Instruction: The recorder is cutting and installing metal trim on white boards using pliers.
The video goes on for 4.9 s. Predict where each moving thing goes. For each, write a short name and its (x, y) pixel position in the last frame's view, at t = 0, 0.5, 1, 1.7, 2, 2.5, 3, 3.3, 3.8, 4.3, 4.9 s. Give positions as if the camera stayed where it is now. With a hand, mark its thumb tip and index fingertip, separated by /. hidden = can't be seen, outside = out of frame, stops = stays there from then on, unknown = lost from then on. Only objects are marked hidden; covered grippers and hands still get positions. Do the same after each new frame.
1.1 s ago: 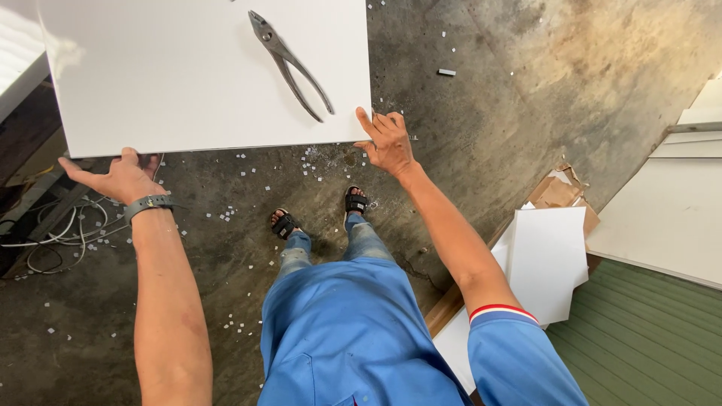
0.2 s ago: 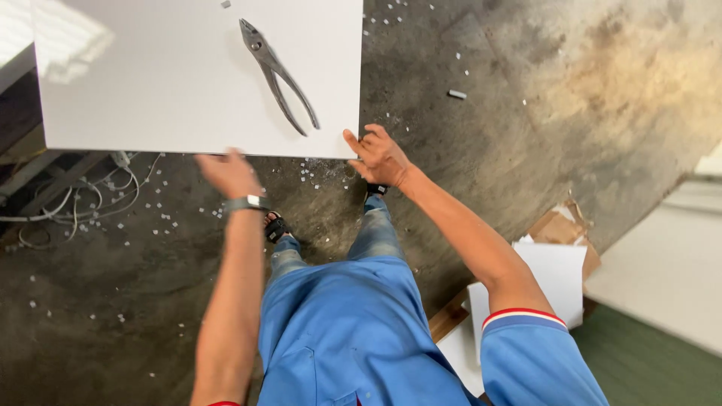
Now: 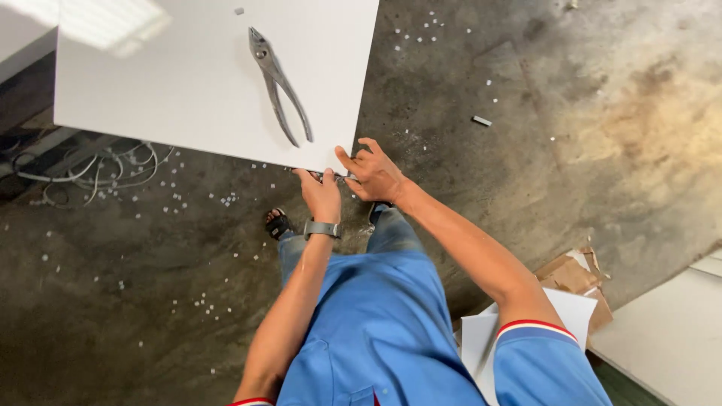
notched metal trim strip: (307, 171) (361, 177) (357, 176) (358, 164) (366, 162) (369, 161) (386, 157) (395, 160) (382, 154) (380, 160) (363, 166)
left hand: (324, 170)/(291, 156) (363, 177)/(315, 169) (365, 177)/(336, 161) (372, 169)/(337, 153) (376, 160)/(339, 153) (378, 159)/(339, 157) (370, 149)/(346, 149) (367, 146)/(346, 147) (349, 145)/(361, 161) (346, 148)/(347, 158) (339, 169)/(306, 160)
right hand: (348, 180)/(336, 146) (338, 137)/(340, 132) (343, 131)/(341, 131) (345, 118)/(346, 122) (345, 120)/(348, 125) (347, 119)/(351, 124) (354, 113)/(359, 119) (355, 141)/(359, 144) (358, 134)/(369, 139) (351, 145)/(352, 149) (352, 153)/(350, 154)

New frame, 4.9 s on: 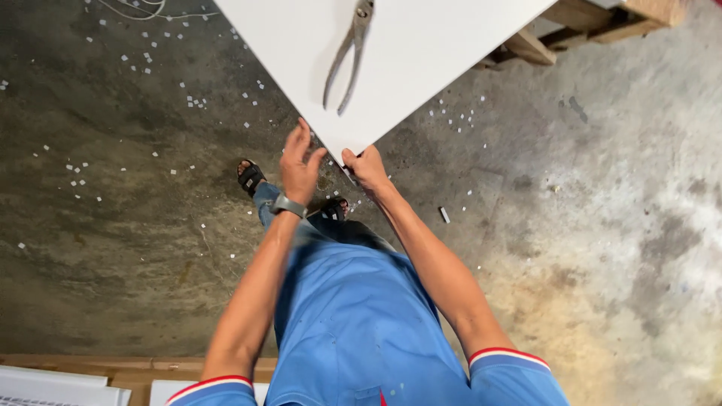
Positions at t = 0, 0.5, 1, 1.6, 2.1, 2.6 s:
notched metal trim strip: (342, 168) (336, 176) (330, 173) (322, 174) (322, 179) (336, 183)
left hand: (321, 152)/(301, 120) (322, 152)/(306, 108) (310, 147)/(313, 131) (296, 151)/(306, 127) (303, 154)/(306, 129) (313, 152)/(315, 132)
right hand: (342, 150)/(340, 150) (329, 150)/(329, 147) (317, 145)/(311, 150) (307, 143)/(304, 156) (317, 166)/(303, 169) (329, 165)/(321, 169)

